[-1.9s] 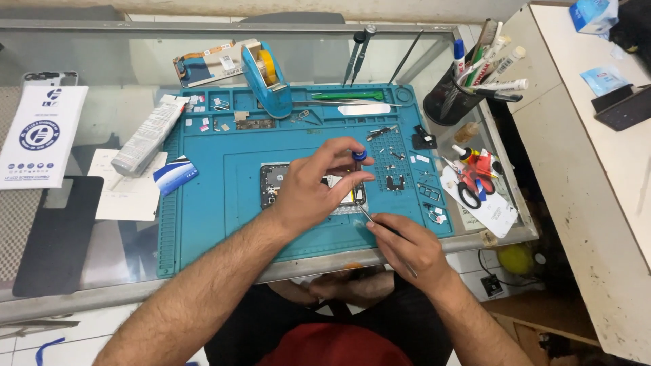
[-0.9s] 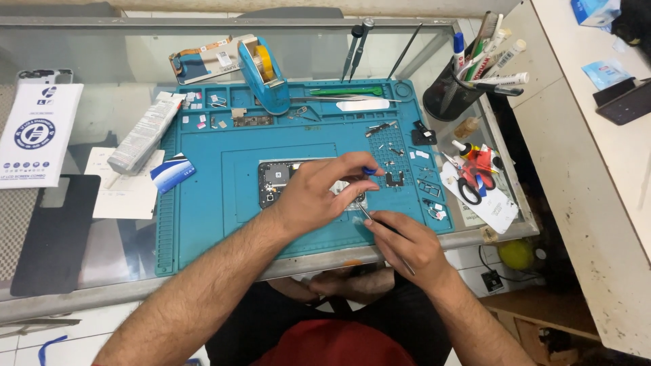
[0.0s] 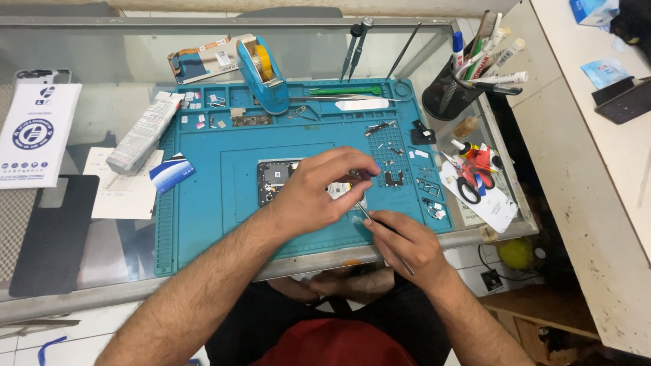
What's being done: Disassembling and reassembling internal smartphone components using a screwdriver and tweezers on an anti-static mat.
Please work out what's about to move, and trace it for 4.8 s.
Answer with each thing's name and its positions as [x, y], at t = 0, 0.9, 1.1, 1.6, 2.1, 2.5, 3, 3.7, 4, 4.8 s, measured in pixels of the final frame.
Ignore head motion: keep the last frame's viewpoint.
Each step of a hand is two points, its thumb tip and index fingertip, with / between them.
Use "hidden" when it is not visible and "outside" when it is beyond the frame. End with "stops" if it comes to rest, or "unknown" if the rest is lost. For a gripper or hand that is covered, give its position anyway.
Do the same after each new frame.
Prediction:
blue-capped precision screwdriver: [366, 180] [359, 185] [360, 184] [361, 181] [362, 184] [361, 183] [362, 182] [281, 110] [279, 112] [272, 107]
silver tweezers: [386, 238] [402, 240] [411, 233] [409, 233] [407, 233] [406, 232] [405, 232] [479, 209] [461, 174] hidden
left hand: [371, 184]/[382, 169] [376, 193]/[382, 176] [366, 179]/[381, 176] [374, 184]/[386, 171] [375, 192]/[388, 176] [369, 186]/[389, 175] [370, 184]/[389, 170] [291, 102]/[295, 79] [294, 102]/[299, 96] [279, 101]/[286, 87]
right hand: [372, 231]/[365, 222] [382, 219]/[377, 218] [392, 213]/[388, 212] [391, 214]/[387, 211] [391, 214]/[387, 211] [387, 215]/[385, 211] [386, 215]/[384, 211] [454, 188]/[441, 192] [478, 161]/[477, 176] [435, 148]/[439, 131]

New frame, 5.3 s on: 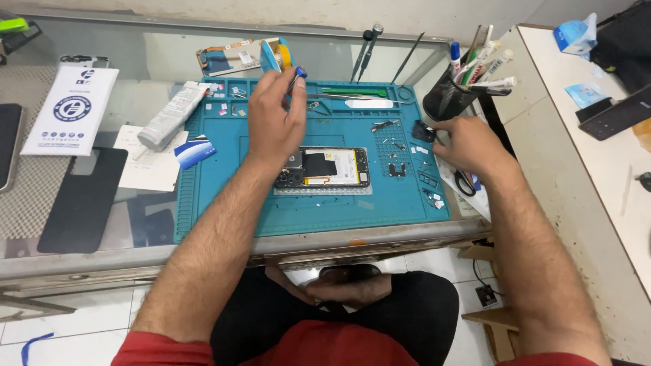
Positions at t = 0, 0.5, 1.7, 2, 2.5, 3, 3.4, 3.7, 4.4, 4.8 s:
blue-capped precision screwdriver: [292, 84] [289, 84] [293, 86] [292, 86] [284, 96] [262, 132] [233, 116] stops
black phone camera cover: [423, 133] [425, 133] [422, 133] [422, 133] [425, 127] [385, 126] [333, 141] [331, 146] [326, 141] [325, 143]
left hand: [300, 81]/[305, 70] [298, 83]/[301, 74] [298, 86]/[301, 80] [296, 86]/[301, 79] [292, 98]/[298, 88] [266, 136]/[271, 131] [280, 135]/[292, 120] [310, 144]/[318, 138] [317, 145]/[322, 144] [318, 142]/[323, 143]
right hand: [435, 146]/[433, 127] [435, 143]/[435, 136] [427, 114]/[426, 109] [422, 115]/[422, 108] [419, 138]/[425, 120] [379, 140]/[384, 114] [329, 146]/[328, 122] [326, 151]/[326, 127] stops

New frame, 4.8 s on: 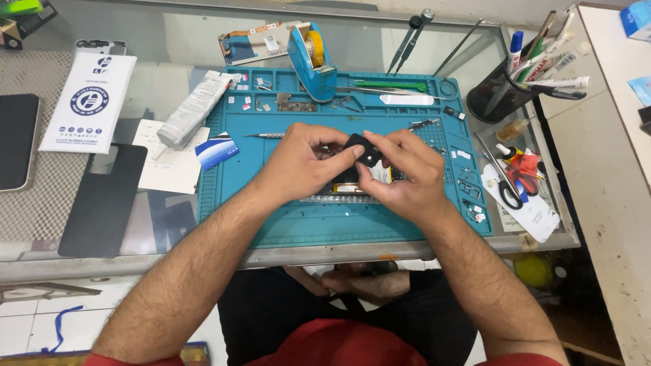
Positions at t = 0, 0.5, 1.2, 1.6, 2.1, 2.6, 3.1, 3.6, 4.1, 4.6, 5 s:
black phone camera cover: [364, 150] [371, 147] [371, 143] [366, 144] [366, 144] [366, 146] [364, 145] [363, 142] [347, 155] [342, 156] [318, 173]
left hand: [360, 152]/[365, 152] [352, 158]/[370, 145] [362, 151]/[371, 134] [356, 144]/[366, 134] [346, 152]/[362, 140] [348, 153]/[364, 145] [347, 144]/[364, 141] [343, 151]/[357, 130] [337, 165]/[351, 137] [330, 170]/[339, 141] [303, 186]/[307, 164]
right hand: [362, 161]/[367, 135] [368, 157]/[378, 130] [363, 151]/[375, 128] [381, 142]/[377, 125] [382, 144]/[383, 130] [382, 145]/[382, 126] [377, 150]/[380, 124] [375, 148]/[385, 138] [354, 166]/[360, 152] [349, 168]/[350, 154] [343, 173]/[339, 165]

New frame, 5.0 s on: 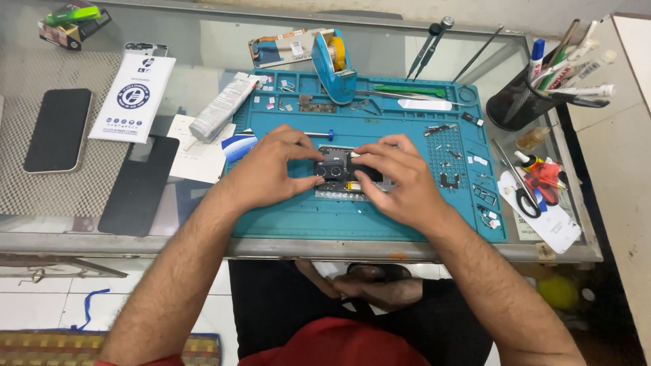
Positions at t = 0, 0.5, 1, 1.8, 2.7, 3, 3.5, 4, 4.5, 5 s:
left hand: [317, 180]/[323, 160] [322, 186]/[326, 166] [321, 184]/[327, 163] [321, 184]/[327, 166] [322, 186]/[328, 167] [322, 187]/[327, 167] [321, 186]/[326, 168] [314, 180]/[326, 163] [315, 170]/[324, 151] [329, 175]/[338, 154]
right hand: [356, 170]/[352, 161] [349, 183]/[341, 181] [349, 182]/[342, 180] [346, 184]/[342, 183] [344, 187]/[340, 180] [343, 188]/[339, 185] [343, 189]/[338, 180] [344, 186]/[342, 177] [349, 178]/[353, 168] [347, 177]/[355, 162]

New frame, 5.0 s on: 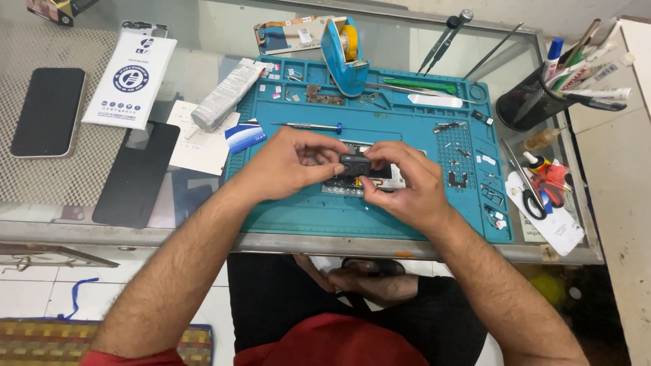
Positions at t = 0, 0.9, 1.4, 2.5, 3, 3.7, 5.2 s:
blue-capped precision screwdriver: [310, 126] [310, 126] [310, 126] [310, 126] [310, 126] [368, 102] [349, 154]
black phone camera cover: [354, 166] [345, 162] [366, 145] [311, 126] [259, 98] [261, 96] [267, 99]
left hand: [339, 170]/[349, 149] [319, 153]/[333, 150] [318, 172]/[338, 168] [317, 135]/[319, 103] [263, 101]/[268, 66] [264, 102]/[268, 68] [271, 106]/[275, 71]
right hand: [358, 173]/[368, 158] [356, 172]/[355, 163] [372, 156]/[373, 147] [381, 146]/[381, 123] [339, 124]/[333, 110] [369, 97]/[368, 83] [349, 161]/[357, 120]

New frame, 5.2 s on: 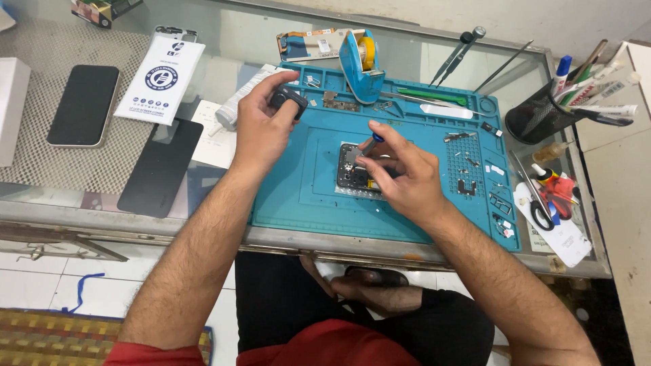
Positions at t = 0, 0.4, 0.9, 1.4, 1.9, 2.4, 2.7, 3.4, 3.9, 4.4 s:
right hand: [363, 162]/[372, 123] [360, 164]/[366, 130] [359, 156]/[356, 132] stops

